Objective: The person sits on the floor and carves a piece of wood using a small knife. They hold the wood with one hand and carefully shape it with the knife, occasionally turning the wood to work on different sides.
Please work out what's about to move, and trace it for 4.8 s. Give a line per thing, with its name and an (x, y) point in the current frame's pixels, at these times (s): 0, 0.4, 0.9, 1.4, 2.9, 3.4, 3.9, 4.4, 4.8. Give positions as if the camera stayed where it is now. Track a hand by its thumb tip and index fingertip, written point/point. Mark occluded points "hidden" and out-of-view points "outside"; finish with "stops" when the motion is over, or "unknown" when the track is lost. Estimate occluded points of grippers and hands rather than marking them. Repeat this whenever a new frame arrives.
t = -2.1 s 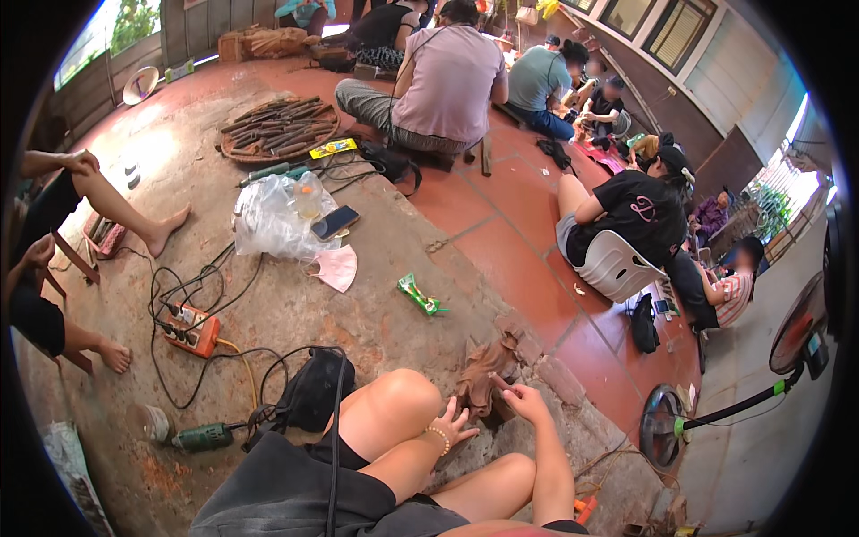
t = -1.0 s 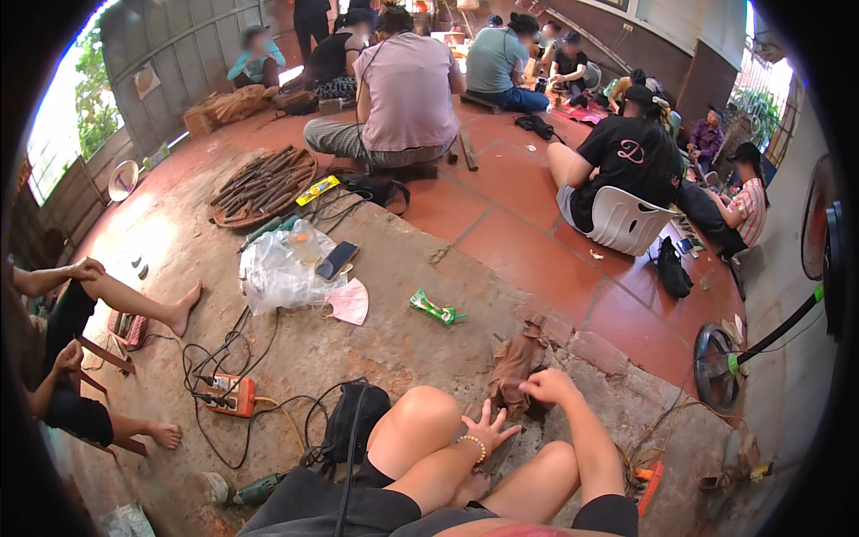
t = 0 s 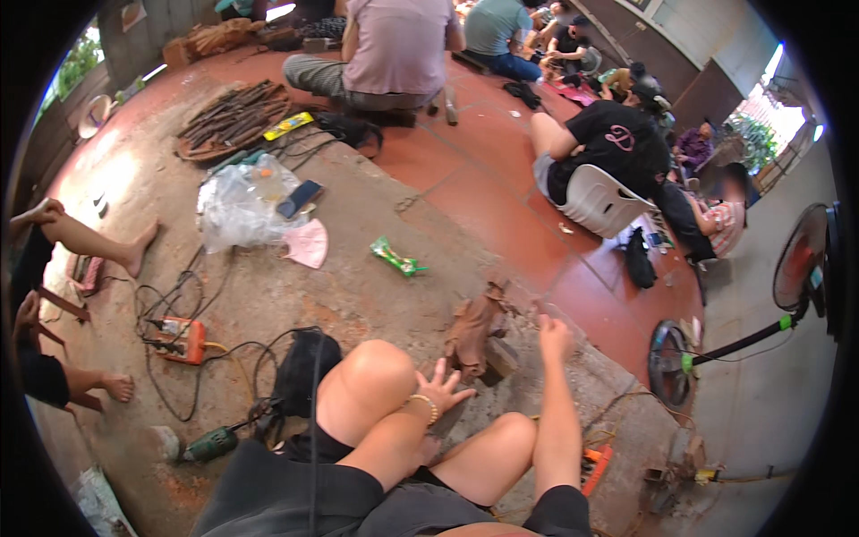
reddish-brown sanding stick: (540, 310) (511, 326) (492, 341) (494, 341) (495, 336) (540, 348) (493, 341) (494, 331) (539, 371)
left hand: (446, 405)/(474, 391) (443, 411)/(473, 394) (430, 426)/(475, 391) (434, 418)/(473, 392) (423, 425)/(472, 388) (454, 409)/(470, 389) stops
right hand: (516, 330)/(523, 335) (506, 341)/(517, 341) (493, 355)/(497, 354) (501, 351)/(505, 348) (505, 338)/(519, 342) (535, 350)/(526, 359) (499, 345)/(500, 358) (501, 336)/(507, 350) (541, 371)/(522, 387)

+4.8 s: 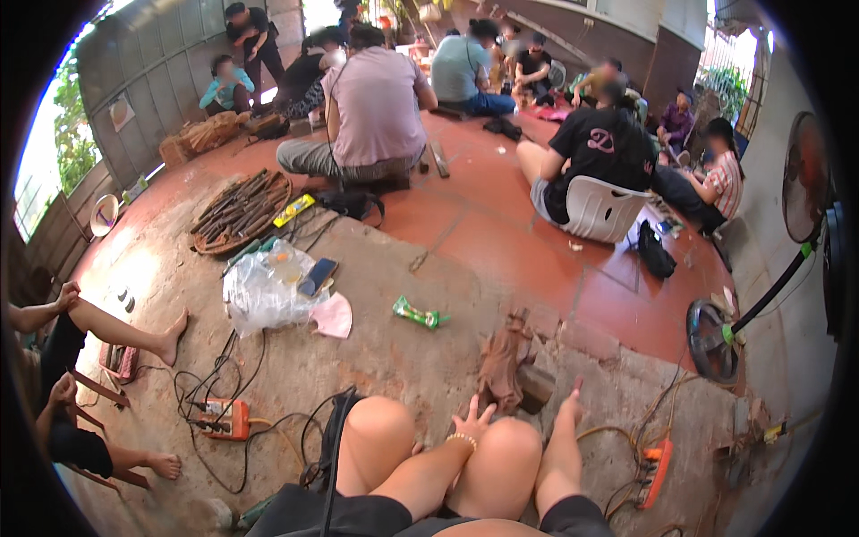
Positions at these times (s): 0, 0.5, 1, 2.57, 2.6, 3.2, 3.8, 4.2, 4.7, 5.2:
reddish-brown sanding stick: (577, 387) (527, 375) (519, 372) (526, 378) (525, 371) (507, 375) (507, 376) (507, 386) (516, 368) (513, 390)
left hand: (500, 439)/(507, 420) (514, 438)/(518, 422) (497, 430)/(503, 408) (492, 423)/(491, 413) (491, 423)/(490, 413) (503, 436)/(490, 413) (506, 440)/(492, 416) (506, 440)/(490, 414) (507, 436)/(493, 408) (494, 425)/(488, 411)
right hand: (579, 387)/(565, 407) (533, 377)/(537, 390) (524, 377)/(524, 391) (528, 387)/(527, 402) (528, 380)/(527, 395) (516, 378)/(526, 394) (516, 378)/(530, 389) (512, 387)/(528, 393) (520, 376)/(539, 385) (519, 395)/(534, 404)

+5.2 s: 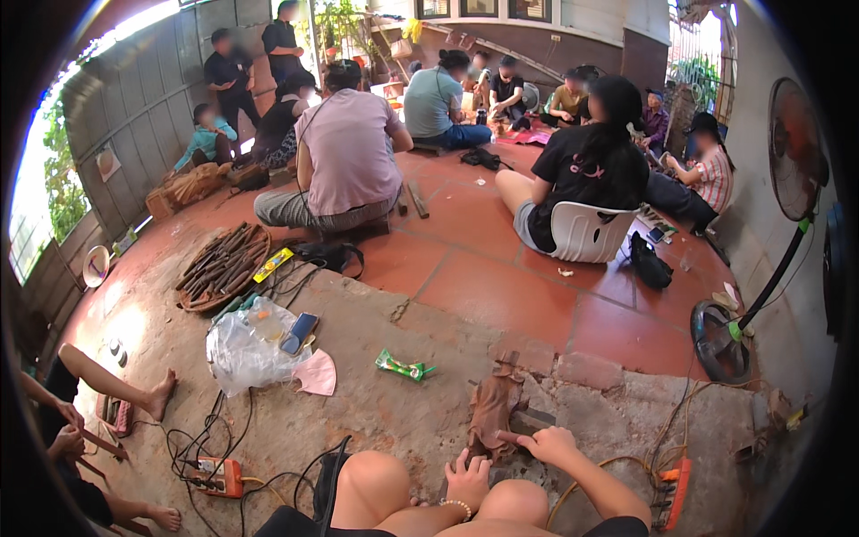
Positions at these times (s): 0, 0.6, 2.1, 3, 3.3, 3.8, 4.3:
reddish-brown sanding stick: (511, 438) (499, 437) (507, 429) (514, 417) (494, 435) stops
left hand: (495, 475)/(487, 461) (509, 487)/(491, 464) stops
right hand: (518, 442)/(536, 449) (509, 438)/(528, 440) (518, 433)/(535, 439) (522, 426)/(535, 430) (508, 438)/(524, 439) (500, 437)/(516, 440) (501, 440)/(518, 447)

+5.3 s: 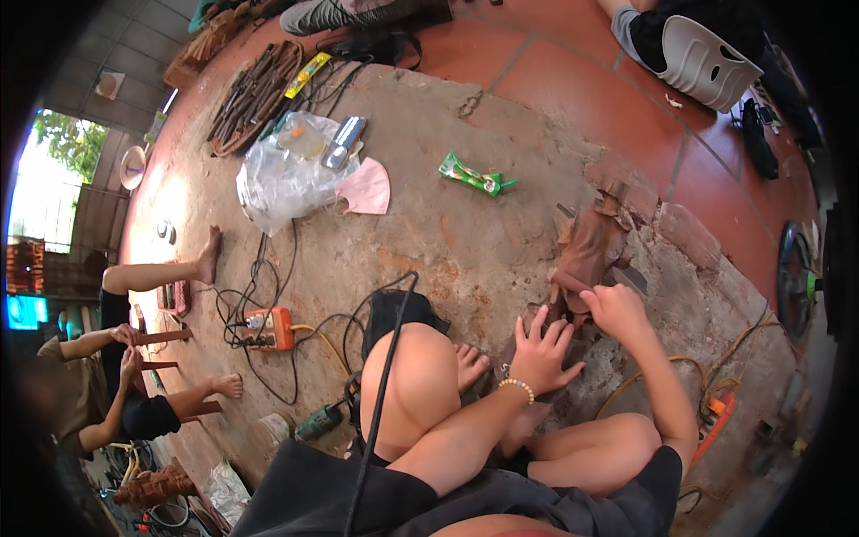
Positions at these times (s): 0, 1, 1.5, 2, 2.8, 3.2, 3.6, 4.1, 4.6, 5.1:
reddish-brown sanding stick: (573, 283) (582, 283) (595, 279) (590, 285) (574, 296) (592, 272) (584, 290) (594, 278) (592, 280) (608, 287)
right hand: (587, 293)/(602, 303) (594, 295)/(613, 303) (609, 286)/(626, 294) (607, 293)/(622, 302) (598, 296)/(613, 304) (602, 283)/(615, 295) (607, 292)/(620, 303) (606, 290)/(619, 300) (609, 289)/(622, 299) (624, 298)/(635, 307)

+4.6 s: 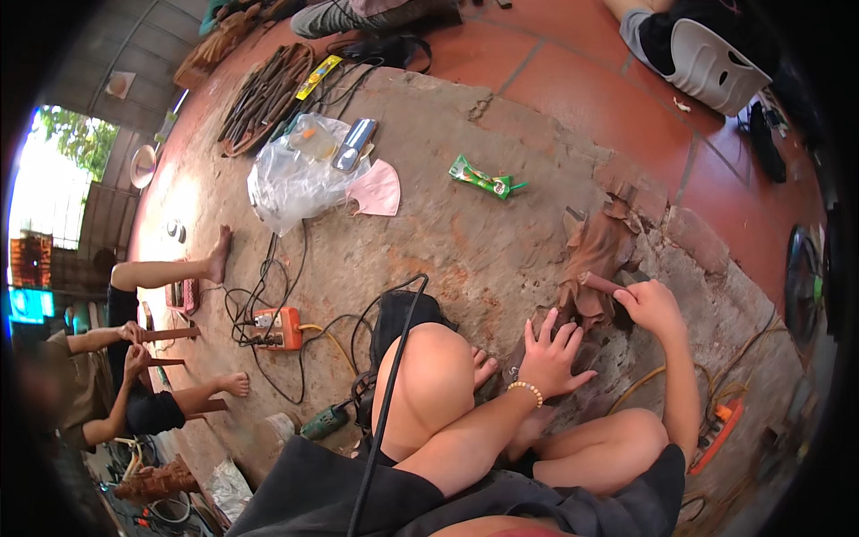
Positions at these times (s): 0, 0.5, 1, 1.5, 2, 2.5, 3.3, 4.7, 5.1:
reddish-brown sanding stick: (603, 285) (618, 292) (627, 296) (623, 295) (620, 300) (597, 299) (588, 308) (623, 284) (612, 282)
right hand: (620, 295)/(632, 305) (634, 304)/(645, 313) (642, 306)/(650, 314) (633, 305)/(642, 320) (629, 309)/(634, 327) (614, 305)/(625, 313) (605, 312)/(615, 319) (631, 299)/(653, 300) (625, 292)/(641, 295)

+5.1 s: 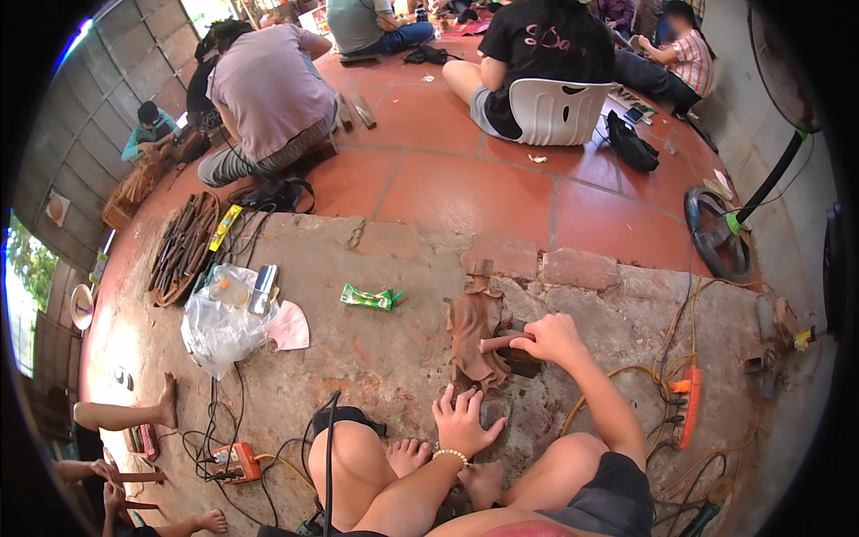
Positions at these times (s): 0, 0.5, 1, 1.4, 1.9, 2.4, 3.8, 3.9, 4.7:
reddish-brown sanding stick: (501, 342) (478, 341) (484, 341) (511, 333) (502, 344) (488, 359) (476, 359) (486, 346) (482, 346)
right hand: (513, 345)/(534, 341) (494, 349)/(515, 344) (496, 346)/(517, 346) (517, 344)/(539, 345) (508, 354)/(533, 357) (498, 364)/(524, 367) (500, 342)/(527, 342) (501, 338)/(527, 340) (493, 353)/(516, 349)

